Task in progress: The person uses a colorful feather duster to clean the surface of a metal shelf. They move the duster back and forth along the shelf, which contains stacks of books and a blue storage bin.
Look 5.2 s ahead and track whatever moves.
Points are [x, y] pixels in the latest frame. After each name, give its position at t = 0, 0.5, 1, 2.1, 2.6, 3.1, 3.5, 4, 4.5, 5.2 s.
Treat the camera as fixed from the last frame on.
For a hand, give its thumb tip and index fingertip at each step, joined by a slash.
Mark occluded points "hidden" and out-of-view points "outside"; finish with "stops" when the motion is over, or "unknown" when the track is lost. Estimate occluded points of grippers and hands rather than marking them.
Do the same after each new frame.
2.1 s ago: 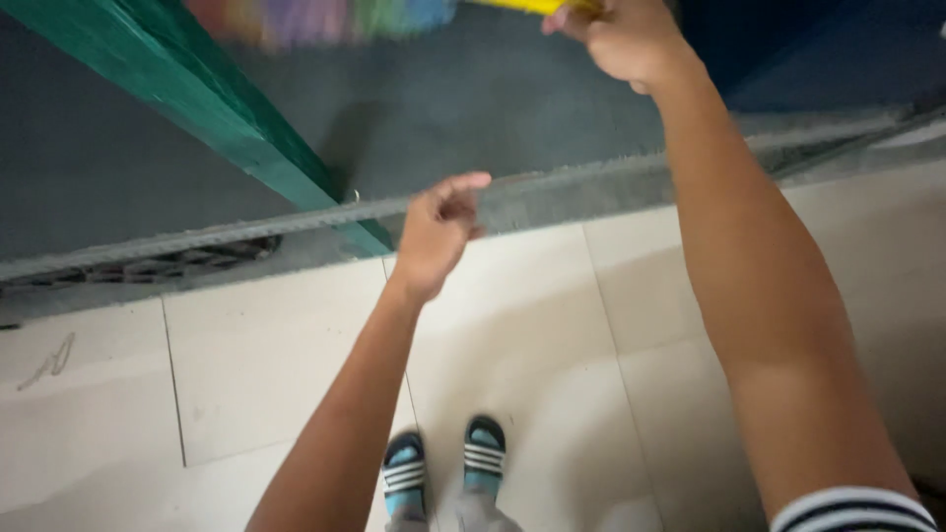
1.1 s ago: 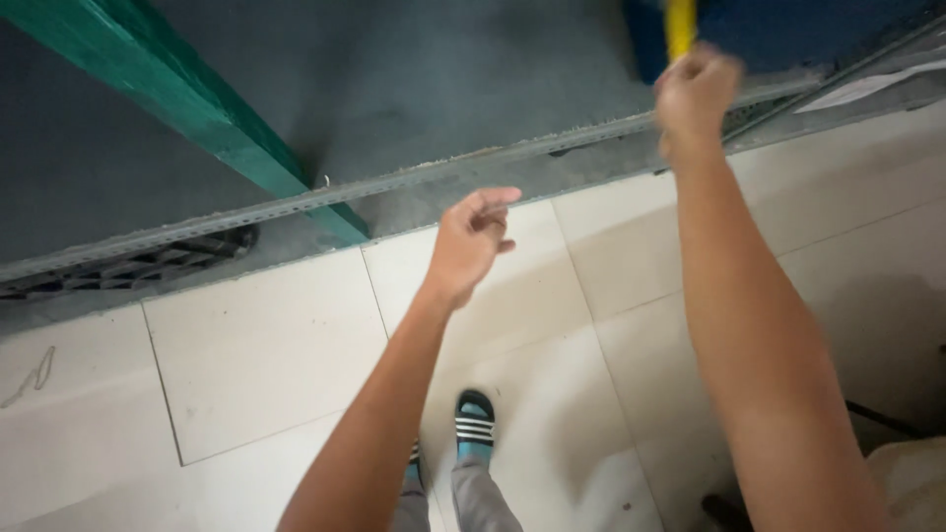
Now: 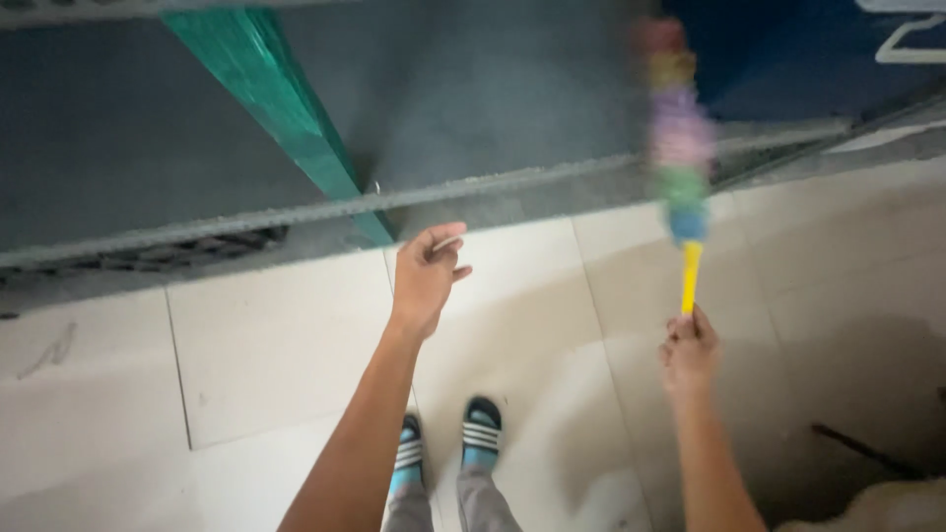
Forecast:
rainbow feather duster with yellow handle: [683, 186] [488, 251] [496, 161] [377, 147] [272, 117] [369, 107] [102, 92] [133, 218] [164, 197] [209, 198]
left hand: [451, 256]/[462, 229] [436, 267]/[447, 240] [428, 313]/[432, 279] [403, 309]/[406, 278] [354, 318]/[360, 293] [291, 294]/[296, 272] [218, 182]/[246, 182] [220, 156]/[244, 156] [251, 264]/[267, 267] [169, 305]/[164, 281]
right hand: [674, 315]/[673, 306] [548, 366]/[554, 348] [492, 290]/[507, 263] [481, 248]/[472, 222] [405, 203]/[393, 193] [374, 124]/[370, 108] [289, 87]/[289, 85] [335, 100]/[334, 95] [266, 305]/[276, 267] [265, 324]/[275, 297]

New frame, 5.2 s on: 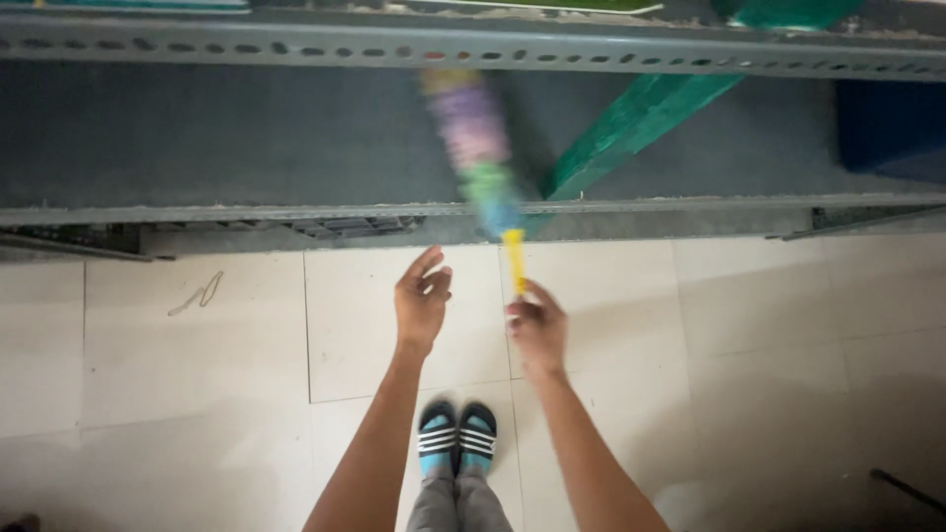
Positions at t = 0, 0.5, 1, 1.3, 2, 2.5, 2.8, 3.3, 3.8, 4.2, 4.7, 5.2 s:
rainbow feather duster with yellow handle: [486, 183] [365, 194] [514, 71] [292, 178] [286, 180] [510, 140] [321, 130] [409, 116] [292, 269] [405, 262] [501, 318] [523, 346]
left hand: [448, 273]/[440, 251] [398, 265]/[390, 246] [384, 265]/[380, 243] [359, 275]/[347, 250] [348, 289]/[331, 257] [298, 297]/[282, 266] [284, 294]/[268, 261] [279, 297]/[259, 260] [278, 315]/[264, 288] [360, 339]/[348, 309] [410, 359]/[401, 332] [438, 373]/[432, 344]
right hand: [516, 304]/[521, 281] [452, 288]/[444, 266] [504, 159]/[504, 149] [393, 267]/[385, 260] [396, 277]/[384, 262] [498, 185]/[501, 167] [375, 202]/[367, 186] [434, 184]/[431, 171] [441, 337]/[410, 304] [482, 398]/[488, 378] [544, 441]/[543, 430] [550, 469]/[554, 455]

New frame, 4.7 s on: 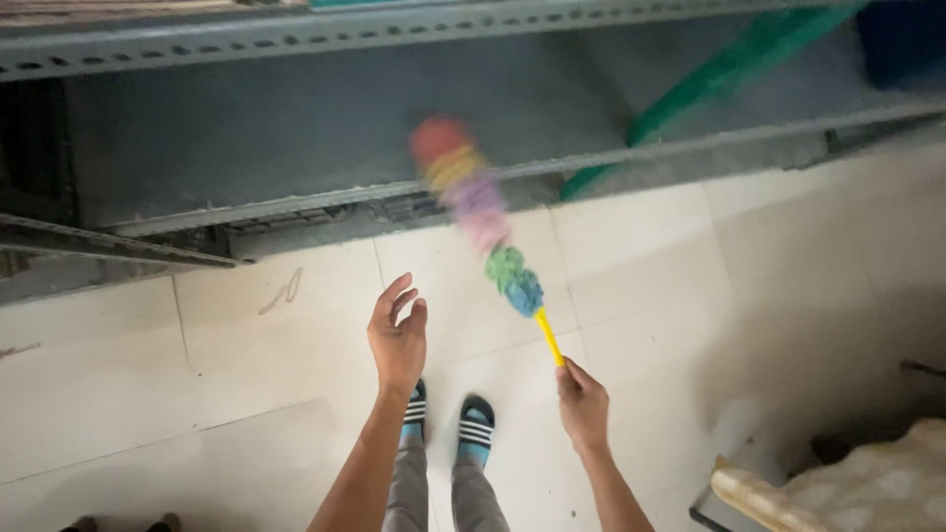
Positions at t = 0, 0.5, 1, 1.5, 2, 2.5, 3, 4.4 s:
rainbow feather duster with yellow handle: [504, 266] [530, 291] [602, 279] [639, 236] [656, 243] [644, 277] [705, 174] [646, 263]
left hand: [421, 306]/[409, 282] [449, 315]/[439, 290] [456, 317]/[448, 291] [451, 311]/[446, 285] [483, 311]/[479, 286] [527, 318]/[521, 294] [531, 328]/[527, 304] [576, 321]/[566, 301]
right hand: [560, 373]/[559, 365] [570, 400]/[573, 389] [675, 414]/[679, 399] [683, 353]/[671, 355] [717, 368]/[701, 371] [713, 388]/[693, 389] [763, 362]/[735, 351] [711, 385]/[704, 389]

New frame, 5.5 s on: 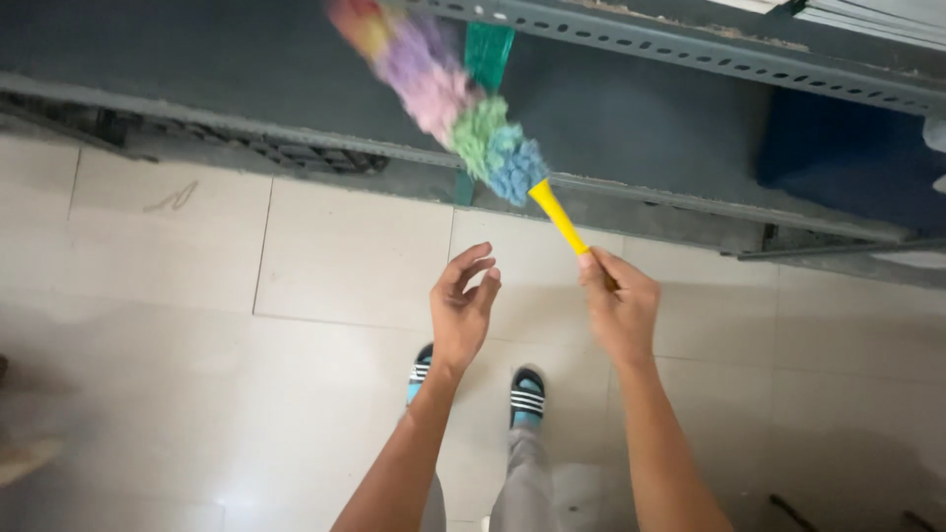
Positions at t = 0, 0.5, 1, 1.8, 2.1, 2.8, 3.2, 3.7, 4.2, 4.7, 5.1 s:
rainbow feather duster with yellow handle: [480, 133] [560, 174] [544, 255] [546, 146] [580, 208] [691, 120] [603, 64] [554, 101] [580, 243] [565, 243] [525, 211]
left hand: [496, 274]/[488, 250] [533, 284]/[523, 262] [530, 299]/[521, 277] [507, 292]/[507, 270] [515, 291]/[516, 268] [552, 236]/[556, 217] [559, 174]/[561, 155] [528, 193]/[529, 173] [530, 262]/[534, 246] [489, 263]/[497, 245] [456, 265]/[464, 248]
right hand: [584, 259]/[582, 253] [652, 298]/[637, 301] [624, 360]/[611, 361] [567, 241]/[560, 241] [534, 309]/[531, 306] [620, 203]/[608, 209] [598, 171]/[597, 162] [579, 217]/[583, 204] [568, 358]/[577, 347] [553, 356]/[553, 347] [505, 324]/[513, 315]

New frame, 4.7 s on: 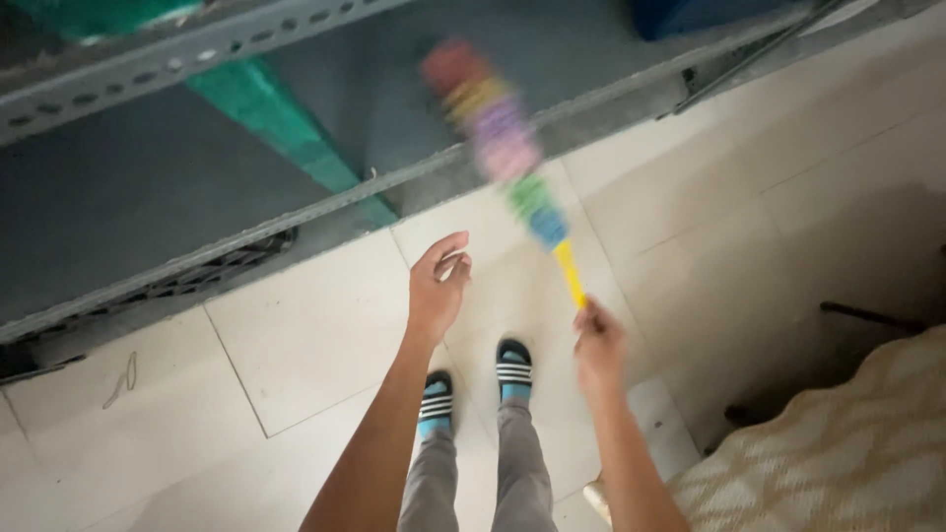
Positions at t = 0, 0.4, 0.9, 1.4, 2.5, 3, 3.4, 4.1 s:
rainbow feather duster with yellow handle: [529, 197] [473, 187] [507, 144] [742, 58] [503, 93] [559, 36] [499, 65] [413, 247]
left hand: [467, 263]/[465, 239] [436, 282]/[433, 261] [453, 276]/[450, 256] [517, 254]/[515, 233] [522, 241]/[517, 220] [485, 251]/[477, 229] [452, 265]/[445, 245] [384, 343]/[375, 322]
right hand: [579, 313]/[574, 304] [516, 310]/[518, 295] [538, 264]/[535, 276] [676, 222]/[669, 211] [556, 197]/[550, 196] [566, 155]/[560, 159] [574, 154]/[569, 147] [461, 371]/[455, 362]

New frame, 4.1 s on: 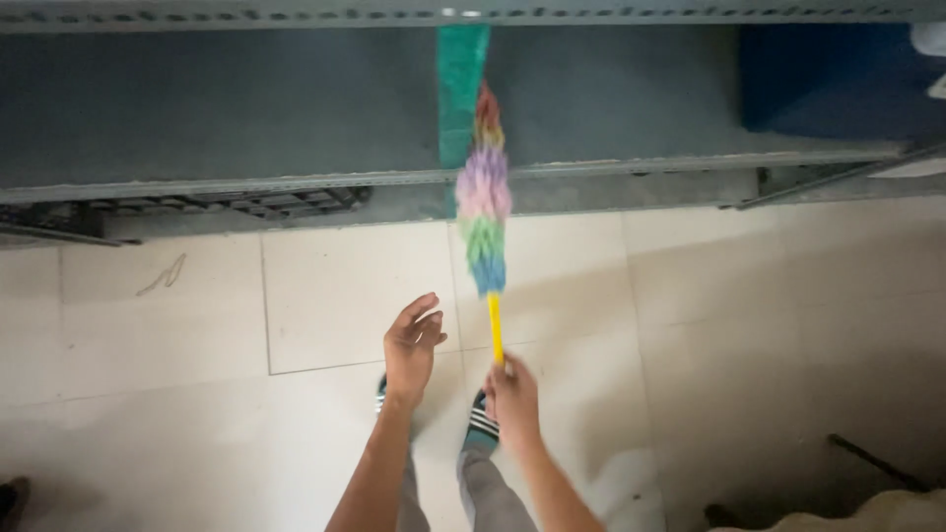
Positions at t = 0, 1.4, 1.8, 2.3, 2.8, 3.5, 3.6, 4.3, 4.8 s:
rainbow feather duster with yellow handle: [483, 236] [439, 133] [234, 150] [314, 72] [410, 96] [238, 181] [414, 140] [444, 207] [392, 204]
left hand: [435, 316]/[431, 294] [305, 274]/[300, 250] [261, 261]/[254, 238] [231, 241]/[229, 219] [170, 241]/[165, 215] [147, 245]/[145, 221] [161, 245]/[159, 224] [257, 247]/[254, 222] [323, 250]/[319, 228]
right hand: [495, 363]/[491, 353] [452, 258]/[458, 238] [339, 241]/[339, 226] [346, 186]/[344, 179] [443, 218]/[443, 199] [359, 259]/[347, 244] [458, 254]/[461, 233] [468, 324]/[472, 307] [462, 308]/[460, 287]

